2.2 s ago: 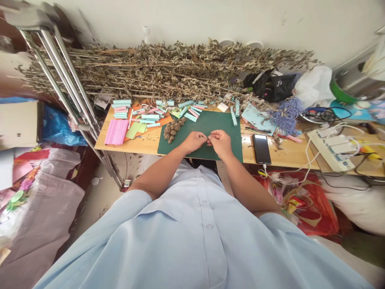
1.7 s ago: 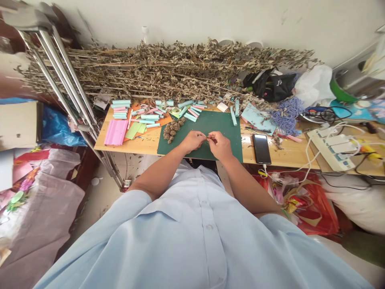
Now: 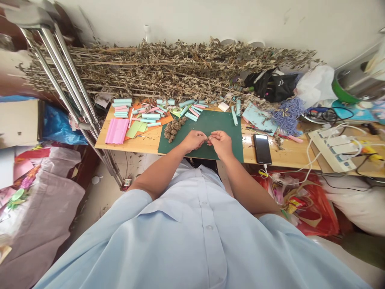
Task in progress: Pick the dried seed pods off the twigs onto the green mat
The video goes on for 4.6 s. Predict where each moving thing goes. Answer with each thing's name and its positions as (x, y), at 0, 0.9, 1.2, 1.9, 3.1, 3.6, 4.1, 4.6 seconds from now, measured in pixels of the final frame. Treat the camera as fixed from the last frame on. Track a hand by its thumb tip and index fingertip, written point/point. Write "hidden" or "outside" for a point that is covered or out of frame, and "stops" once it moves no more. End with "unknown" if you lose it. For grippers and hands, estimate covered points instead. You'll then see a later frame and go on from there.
small dried plant piece: (208, 140) (207, 139) (207, 139) (207, 139) (207, 138) (207, 139) (208, 139) (200, 140)
left hand: (207, 140)/(206, 141) (206, 140)/(207, 142) (207, 139)/(207, 141) (207, 139)/(207, 141) (206, 139)/(206, 141) (207, 139)/(207, 140) (210, 133)/(207, 140) (208, 131)/(202, 137)

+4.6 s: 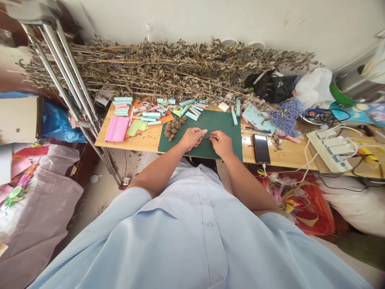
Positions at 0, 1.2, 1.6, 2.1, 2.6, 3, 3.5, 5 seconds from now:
small dried plant piece: (200, 139) (201, 137) (202, 137) (204, 136) stops
left hand: (208, 130)/(202, 136) (209, 132)/(203, 136) (209, 133)/(204, 137) (207, 138)/(212, 136) (208, 144)/(209, 128) (207, 143)/(209, 128) (207, 139)/(209, 132) (204, 135)/(203, 140)
right hand: (211, 139)/(210, 134) (210, 138)/(211, 135) (216, 133)/(216, 135) (205, 137)/(204, 135) (204, 142)/(203, 145) (207, 141)/(204, 141) (209, 134)/(210, 133) (207, 137)/(208, 132)

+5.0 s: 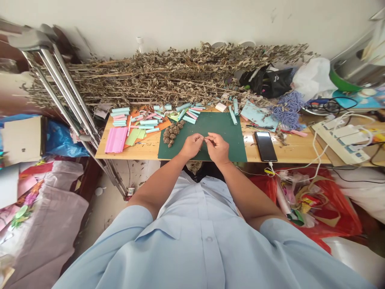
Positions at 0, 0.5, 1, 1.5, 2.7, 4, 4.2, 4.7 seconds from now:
right hand: (206, 140)/(207, 134) (205, 137)/(208, 134) (206, 136)/(207, 131) (206, 138)/(203, 134) (204, 139)/(206, 133) (209, 139)/(206, 140) stops

